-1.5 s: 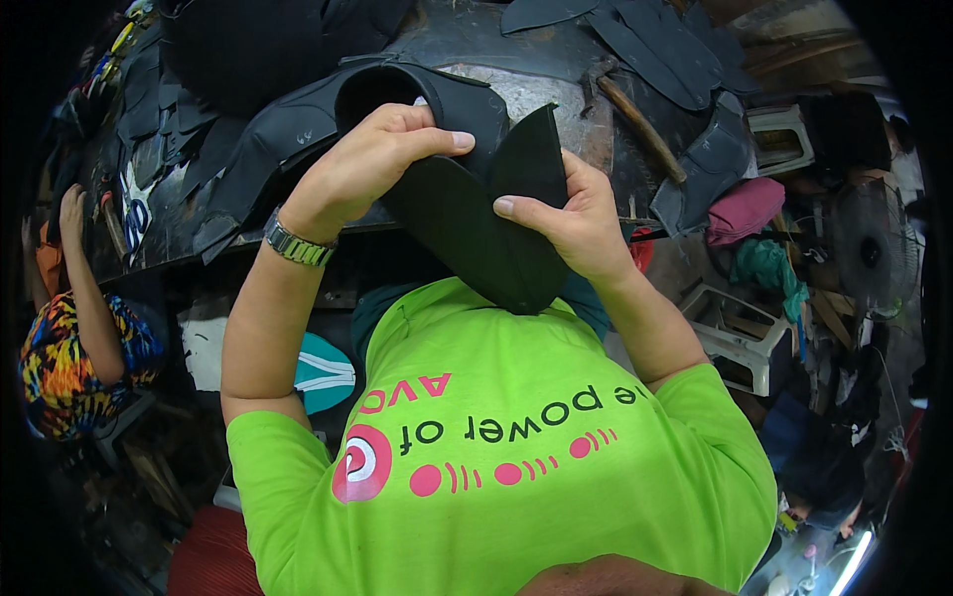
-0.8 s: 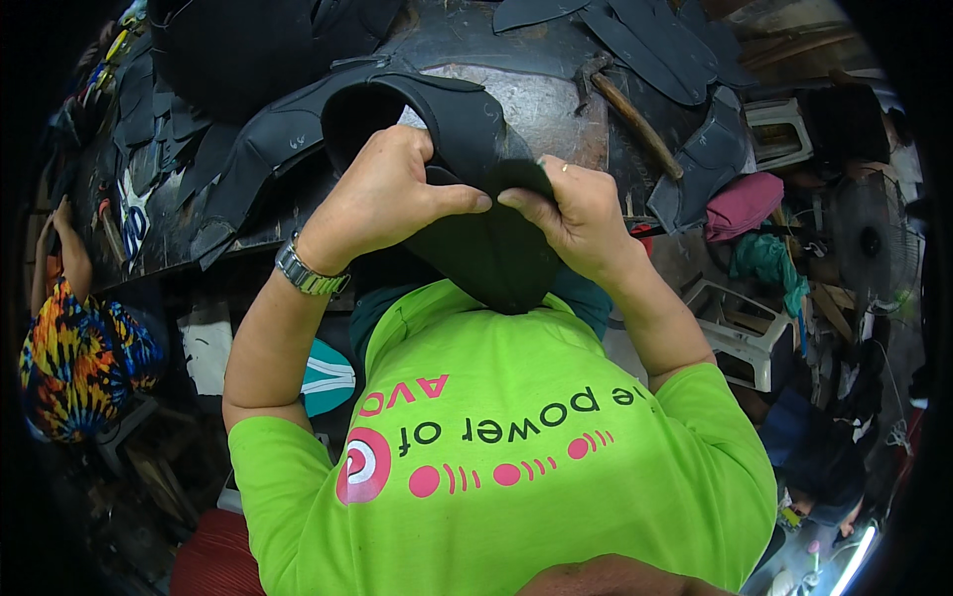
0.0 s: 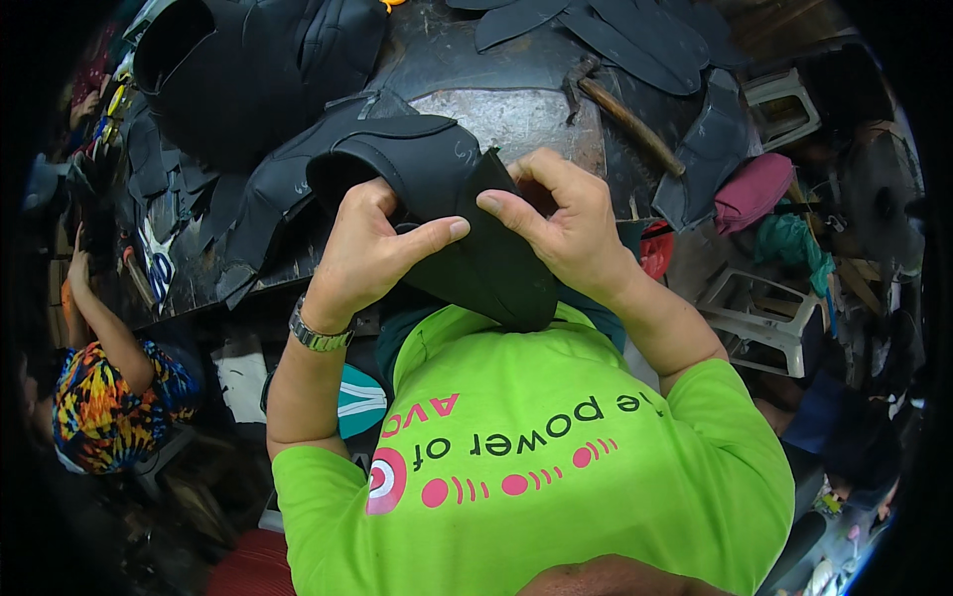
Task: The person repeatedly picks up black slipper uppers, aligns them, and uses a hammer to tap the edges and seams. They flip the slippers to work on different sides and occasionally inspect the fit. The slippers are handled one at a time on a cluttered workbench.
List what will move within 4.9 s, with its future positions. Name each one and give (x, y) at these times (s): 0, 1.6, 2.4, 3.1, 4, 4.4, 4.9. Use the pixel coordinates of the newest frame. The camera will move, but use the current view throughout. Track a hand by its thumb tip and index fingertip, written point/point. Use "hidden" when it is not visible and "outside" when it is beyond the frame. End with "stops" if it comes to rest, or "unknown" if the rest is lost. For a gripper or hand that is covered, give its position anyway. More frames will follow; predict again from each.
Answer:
black shoe upper with teal lining: (454, 209) (462, 209) (466, 208) (460, 210) (449, 208) (448, 213) (447, 158)
left hand: (462, 229)/(450, 202) (449, 242)/(409, 226) (447, 233)/(428, 221) (432, 226)/(423, 202) (422, 210)/(409, 206) (418, 227)/(413, 215) (432, 206)/(443, 192)
right hand: (487, 206)/(516, 194) (467, 190)/(451, 185) (468, 227)/(454, 190) (463, 223)/(452, 186) (459, 221)/(442, 182) (452, 242)/(434, 200) (483, 201)/(456, 186)

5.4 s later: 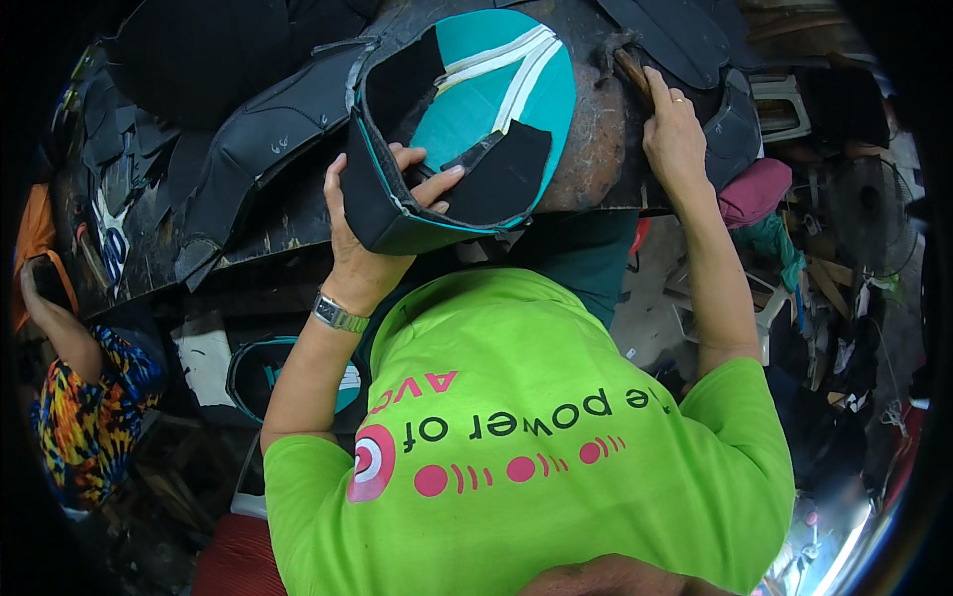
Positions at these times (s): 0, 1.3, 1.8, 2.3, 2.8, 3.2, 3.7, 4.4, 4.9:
black shoe upper with teal lining: (454, 131) (478, 124) (481, 134) (496, 125) (517, 116) (527, 115) (488, 132) (495, 126) (478, 149)
claw hammer with wooden handle: (637, 77) (538, 140) (556, 147) (581, 149) (647, 166) (554, 194) (572, 158) (603, 142) (549, 106)
left hand: (427, 204)/(454, 171) (342, 146)/(357, 107) (345, 125)/(360, 91) (358, 98)/(386, 68) (359, 82)/(388, 55) (378, 75)/(407, 55) (359, 94)/(387, 75) (376, 75)/(406, 67) (378, 31)/(399, 57)
right hand: (653, 117)/(648, 68) (551, 184)/(537, 126) (578, 184)/(570, 133) (614, 189)/(613, 138) (597, 226)/(594, 175) (569, 235)/(565, 187) (594, 217)/(592, 161) (616, 195)/(615, 135) (551, 162)/(534, 106)

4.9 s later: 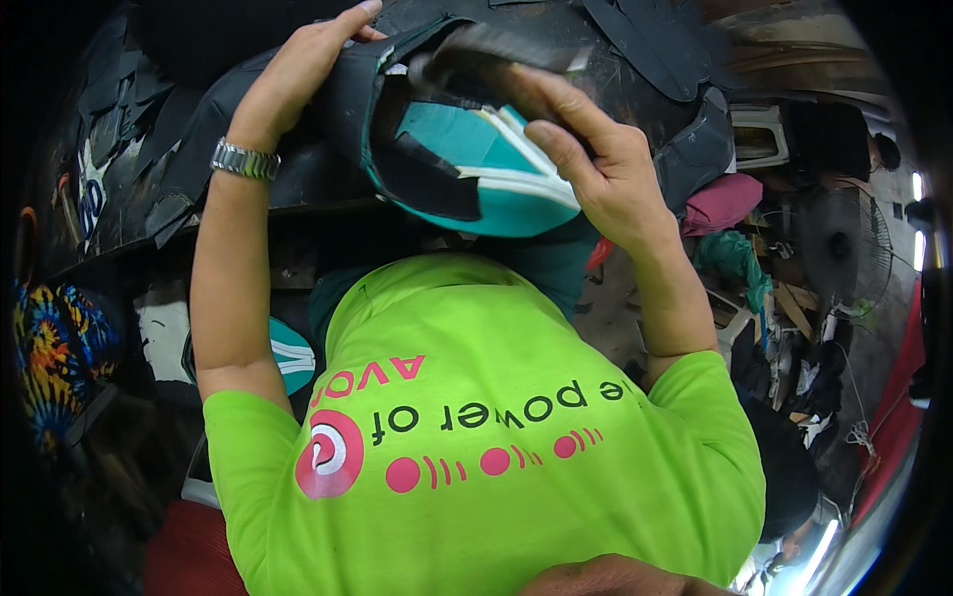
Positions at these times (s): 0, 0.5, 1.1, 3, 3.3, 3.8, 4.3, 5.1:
black shoe upper with teal lining: (450, 131) (444, 143) (444, 145) (461, 182) (442, 167) hidden outside (198, 335)
claw hammer with wooden handle: (521, 89) (505, 133) (626, 97) (621, 117) stops
nested stack of black shoe uppers: outside outside outside outside outside outside outside (212, 357)
left hand: (374, 10)/(389, 39) outside/(397, 34) outside/(416, 27) (426, 222)/(427, 175) (432, 209)/(438, 169) (190, 137)/(150, 113) (217, 257)/(211, 247) (211, 355)/(212, 314)
right hand: (518, 143)/(508, 90) (524, 162)/(521, 115) (612, 115)/(619, 88) (529, 190)/(519, 137) (489, 166)/(551, 52) unknown

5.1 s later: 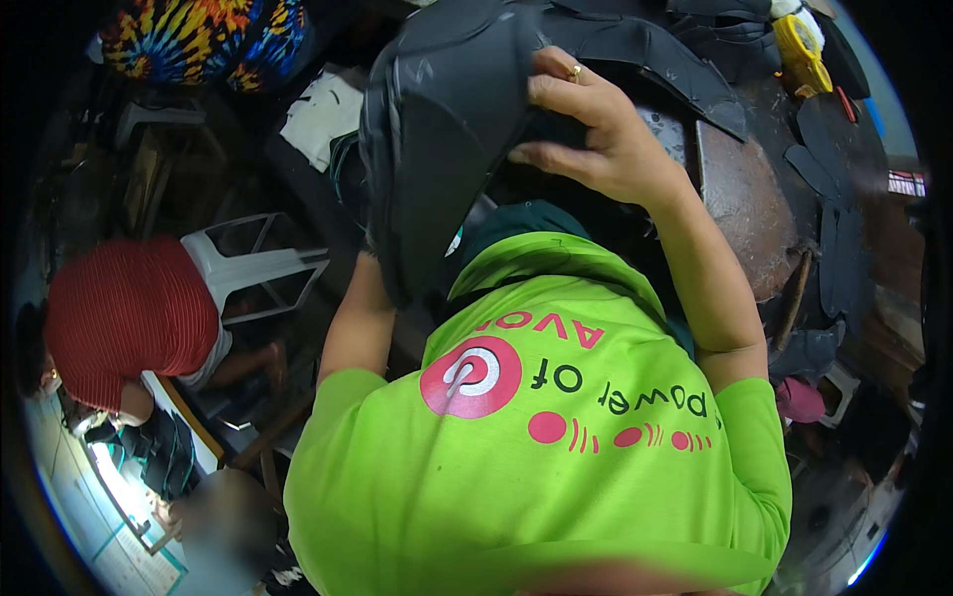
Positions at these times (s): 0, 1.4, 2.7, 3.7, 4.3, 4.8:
left hand: (415, 154)/(444, 133) (532, 159)/(544, 142) (728, 237)/(741, 231) (728, 237)/(741, 233) (734, 243)/(744, 235) (736, 244)/(749, 236)
right hand: (521, 152)/(506, 97) (667, 224)/(667, 188) (821, 281)/(848, 286) (810, 179)/(839, 164) (842, 184)/(840, 185) (834, 194)/(832, 195)

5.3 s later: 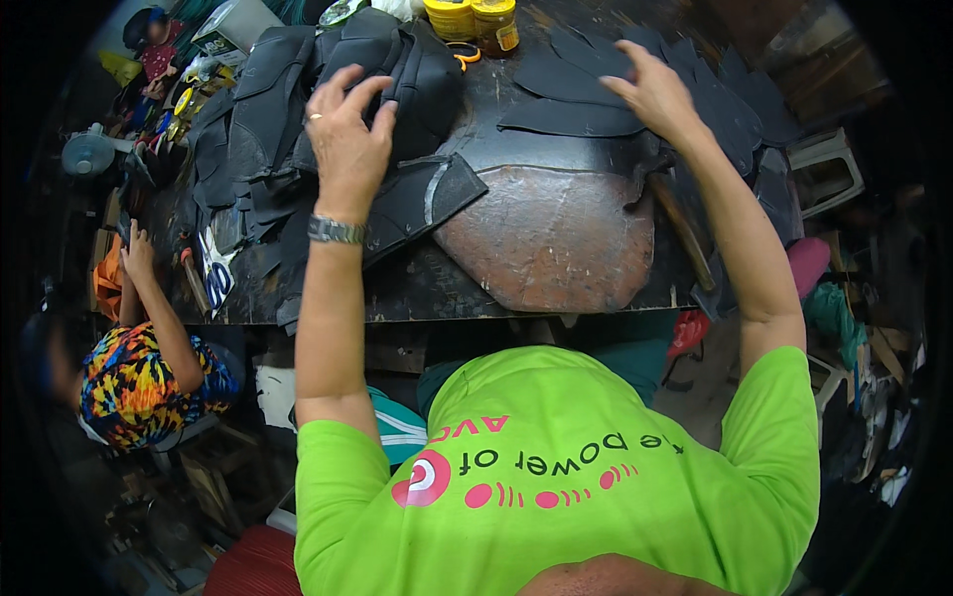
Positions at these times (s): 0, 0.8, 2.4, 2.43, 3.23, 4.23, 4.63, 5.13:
stack of black side panels: (399, 206) (399, 206) (385, 225) (383, 225) (299, 195) (171, 310) (180, 294) (332, 251)
stack of black side panels: (427, 86) (417, 95) (555, 237) (555, 237) (558, 236) (546, 258) stops
thin stack of black side panels: hidden hidden hidden hidden (375, 232) (375, 232) (367, 247) (417, 137)
left hand: (391, 108)/(390, 80) (364, 121)/(371, 82) (375, 275)/(355, 196) (377, 275)/(353, 196) (306, 260)/(265, 200) (195, 298)/(151, 281) (227, 371)/(167, 340) (344, 360)/(281, 294)
right hand: (602, 81)/(614, 41) (433, 80)/(440, 81) (607, 216)/(596, 196) (605, 218)/(594, 198) (607, 224)/(597, 196) (543, 206)/(558, 186) (408, 240)/(358, 196) (452, 142)/(387, 122)

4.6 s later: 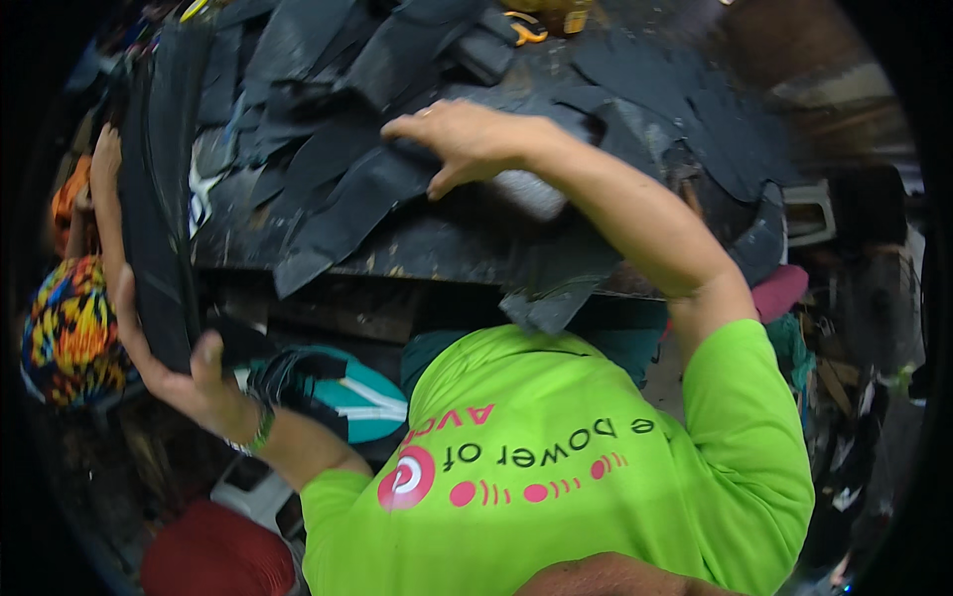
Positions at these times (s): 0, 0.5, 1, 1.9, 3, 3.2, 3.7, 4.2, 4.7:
fanned bunch of black toe pieces: (633, 72) (633, 72) (633, 72) (633, 72) (638, 77) (671, 69) (719, 156) (711, 138) (541, 84)
stack of black side panels: (161, 201) (368, 183) (498, 192) (472, 212) (450, 215) (445, 194) (427, 190) (417, 186) (326, 178)
stack of black side panels: (588, 246) (588, 246) (604, 210) (594, 211) (587, 218) stops
thin stack of black side panels: (372, 194) (460, 87) (467, 99) stops
left hand: (212, 319)/(128, 270) (380, 315)/(293, 223) (487, 256)/(467, 179) (454, 257)/(440, 202) (430, 208)/(439, 194) (417, 213)/(432, 205) (392, 215)/(404, 201) (371, 220)/(390, 202) (281, 251)/(316, 225)
right hand: (436, 190)/(388, 132) (512, 99)/(452, 59) (653, 135)/(649, 119) (650, 143)/(647, 134) (667, 87)/(688, 74) (719, 70)/(719, 65) (765, 174)/(765, 166) (753, 157)/(753, 150) (598, 96)/(591, 76)

